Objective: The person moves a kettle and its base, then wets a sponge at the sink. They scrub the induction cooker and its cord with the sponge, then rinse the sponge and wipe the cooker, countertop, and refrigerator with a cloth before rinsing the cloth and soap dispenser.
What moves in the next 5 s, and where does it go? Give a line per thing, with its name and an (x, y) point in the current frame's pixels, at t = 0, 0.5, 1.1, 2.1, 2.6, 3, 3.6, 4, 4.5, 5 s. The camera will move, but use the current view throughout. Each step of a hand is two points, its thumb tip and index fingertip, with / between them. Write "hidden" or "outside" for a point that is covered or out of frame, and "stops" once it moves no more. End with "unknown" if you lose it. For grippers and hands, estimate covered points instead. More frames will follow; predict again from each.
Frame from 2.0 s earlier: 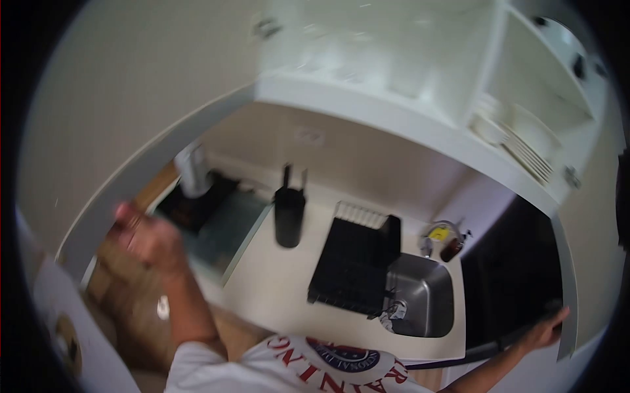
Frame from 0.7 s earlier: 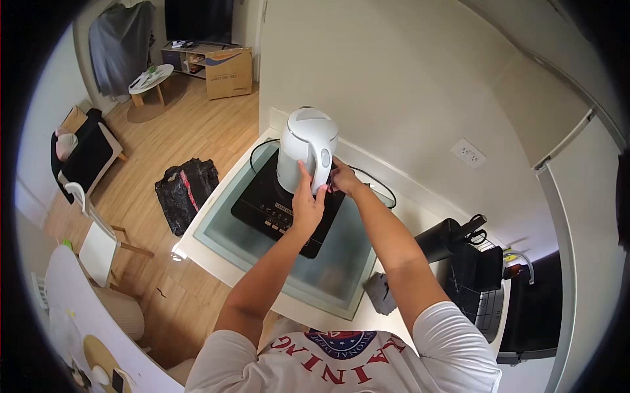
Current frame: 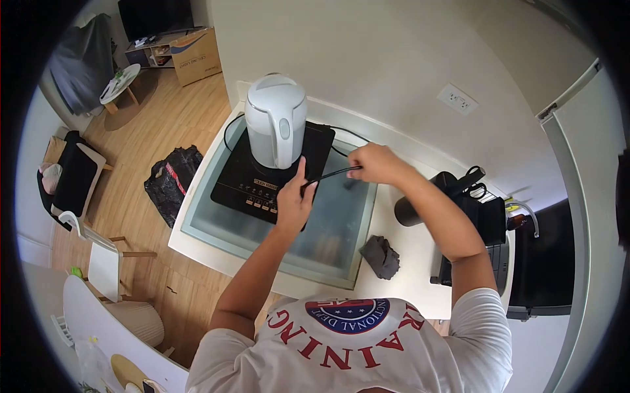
white electric kettle: (276, 122) (276, 122) (298, 129) (437, 252) (437, 245) (442, 245) (513, 320) (497, 302) (490, 293) (494, 299)
round kettle base with cord: (275, 169) (283, 181) (282, 181) (360, 222) (393, 240) (385, 239) (388, 219) stops
dark grey cloth: (380, 256) (380, 256) (380, 256) (380, 256) (380, 256) (380, 256) (375, 258) (369, 262) (358, 269) (358, 269)
left hand: (313, 184)/(304, 160) (253, 170)/(240, 159) (266, 130)/(275, 133) (420, 232)/(418, 228) (410, 249)/(397, 233) (411, 250)/(400, 228) (403, 263)/(406, 241) (368, 233)/(363, 212) (376, 239)/(367, 210) (367, 241)/(359, 214)
right hand: (352, 174)/(358, 168) (254, 73)/(254, 74) (331, 133)/(323, 134) (450, 269)/(440, 258) (465, 266)/(451, 256) (449, 270)/(455, 264) (538, 317)/(534, 324) (504, 282)/(515, 283) (489, 283)/(501, 274) (491, 286)/(500, 276)

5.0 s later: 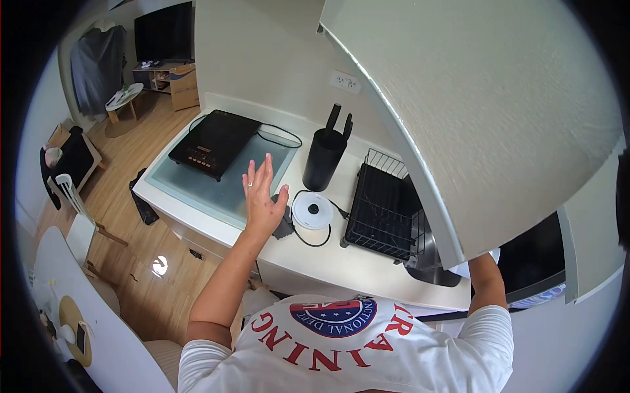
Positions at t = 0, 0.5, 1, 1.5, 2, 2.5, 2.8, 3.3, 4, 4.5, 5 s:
white electric kettle: (463, 267) (477, 266) (436, 220) (329, 190) (328, 185) (331, 173) stops
yellow and green sponge: (452, 184) (452, 184) (452, 184) (452, 184) (452, 184) (452, 184) (452, 184) (439, 189) (463, 216) (466, 204) (463, 206)
dark grey cloth: (282, 226) (281, 211) (271, 220) (272, 209) (272, 209) (274, 225) stops
pale cabinet door with grey edge: (477, 113) (477, 113) (477, 113) (477, 113) (477, 113) (514, 98) (495, 77) hidden hidden hidden hidden
left hand: (285, 188)/(270, 156) (289, 232)/(291, 212) (271, 235)/(278, 221) (266, 185)/(262, 156) (334, 102)/(334, 30) (477, 176)/(516, 159) (481, 144)/(508, 132) (481, 136)/(492, 121) (482, 189)/(479, 182) (478, 196)/(468, 198) (473, 198)/(466, 199)
right hand: (452, 250)/(459, 239) (490, 251)/(498, 253) (483, 239)/(470, 245) (341, 191)/(346, 198) (325, 200)/(352, 192) (261, 235)/(267, 219) (399, 231)/(401, 227) (450, 184)/(450, 182) (477, 214)/(476, 214) (481, 202)/(478, 201) (481, 204)/(475, 203)

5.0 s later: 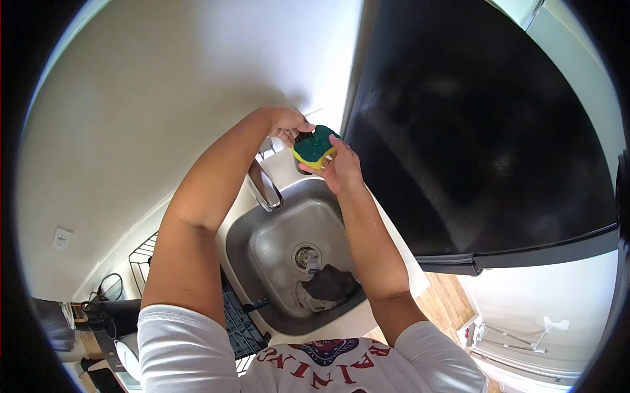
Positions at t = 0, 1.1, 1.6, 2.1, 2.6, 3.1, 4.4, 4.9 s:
black induction cooker with cord: (103, 378) (103, 378) (103, 378) (103, 378) (103, 378) (103, 378) (107, 347) (116, 357)
yellow and green sponge: (316, 146) (296, 223) (304, 234) (323, 258) outside (108, 356) (108, 333) (127, 375)
left hand: (315, 127)/(309, 133) (258, 191)/(263, 191) (273, 192)/(271, 193) (239, 323)/(220, 275) outside/(131, 389) (125, 384)/(122, 380) (102, 354)/(102, 347) (113, 363)/(113, 355)
right hand: (331, 136)/(324, 137) (284, 214)/(287, 217) (294, 231)/(295, 229) (318, 264)/(320, 261) (134, 391)/(141, 379) (118, 364)/(110, 357) (112, 337)/(105, 331) (130, 378)/(121, 370)

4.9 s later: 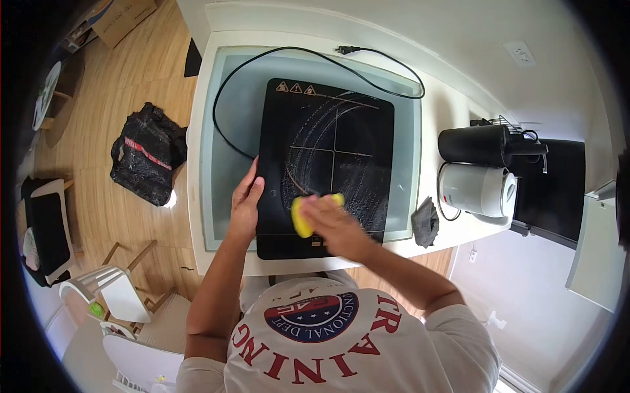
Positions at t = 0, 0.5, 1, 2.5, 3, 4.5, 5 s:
black induction cooker with cord: (326, 167) (325, 167) (326, 169) (298, 151) (276, 153) (301, 144) (270, 152)
yellow and green sponge: (310, 214) (294, 153) (343, 108) hidden hidden hidden hidden
left hand: (261, 176)/(263, 158) (230, 168)/(268, 155) (233, 170)/(271, 156) (200, 185)/(219, 170) (182, 201)/(200, 174) (235, 193)/(250, 176) (193, 205)/(219, 169)
right hand: (326, 222)/(309, 200) (304, 168)/(287, 143) (348, 123)/(346, 95) (363, 91)/(343, 88) (308, 75)/(285, 81) (366, 97)/(344, 89) (294, 171)/(274, 171)

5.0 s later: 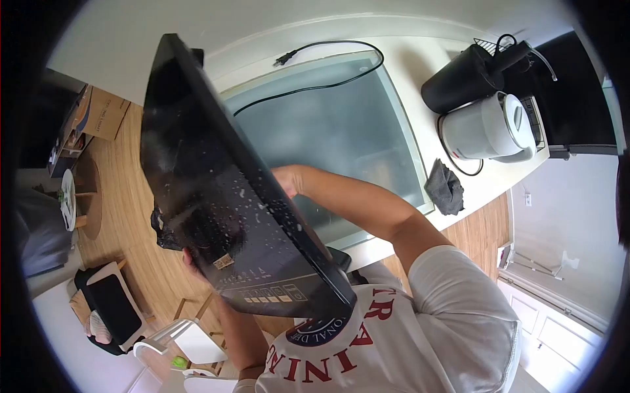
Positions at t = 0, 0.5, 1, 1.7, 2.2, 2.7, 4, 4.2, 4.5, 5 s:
black induction cooker with cord: (224, 192) (247, 179) (253, 171) (263, 157) stops
yellow and green sponge: hidden (329, 173) (435, 110) (401, 112) (476, 126) (431, 57) (418, 81) (422, 70) (417, 102) (512, 119)
left hand: (183, 253)/(194, 220) (191, 236)/(207, 210) (202, 210)/(216, 195) (385, 130)/(367, 88) (320, 64)/(301, 50) (410, 35)/outside (244, 22)/outside (375, 49)/outside unknown
right hand: (251, 198)/(240, 204) (310, 186)/(314, 188) (435, 127)/(444, 124) (404, 138)/(381, 116) (472, 143)/(447, 115) (423, 33)/(394, 35) (397, 85)/(399, 73) (397, 67)/(400, 64) (397, 96)/(397, 93) (542, 109)/(515, 88)

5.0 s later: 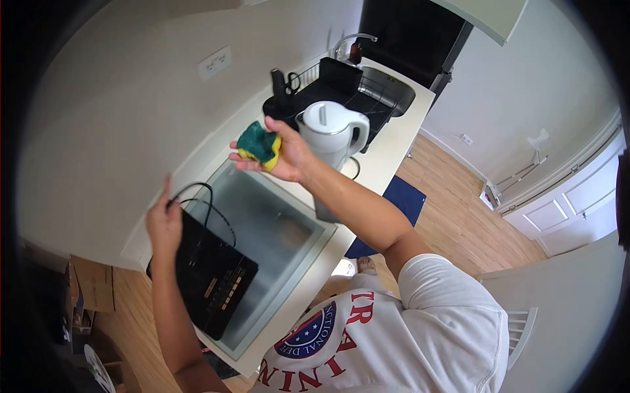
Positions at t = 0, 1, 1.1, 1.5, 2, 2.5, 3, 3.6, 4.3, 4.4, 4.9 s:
yellow and green sponge: (258, 145) (363, 81) (362, 81) (362, 69) (358, 82) (373, 81) (370, 83) (367, 86) (365, 84) (366, 86) (363, 78)
left hand: (174, 201)/(167, 174) (323, 97)/(299, 88) (333, 89)/(309, 77) (386, 61)/(376, 54) (370, 77)/(361, 77) (367, 77)/(355, 80) (363, 83)/(358, 86) (364, 86)/(360, 87) (364, 78)/(362, 84) (364, 83)/(363, 87) (373, 79)/(365, 80)
right hand: (268, 117)/(247, 129) (364, 76)/(357, 73) (362, 76)/(355, 73) (362, 65)/(356, 65) (364, 80)/(358, 81) (366, 76)/(362, 83) (364, 77)/(362, 81) (363, 81)/(357, 84) (358, 79)/(358, 87) (358, 78)/(358, 84) (363, 72)/(360, 77)

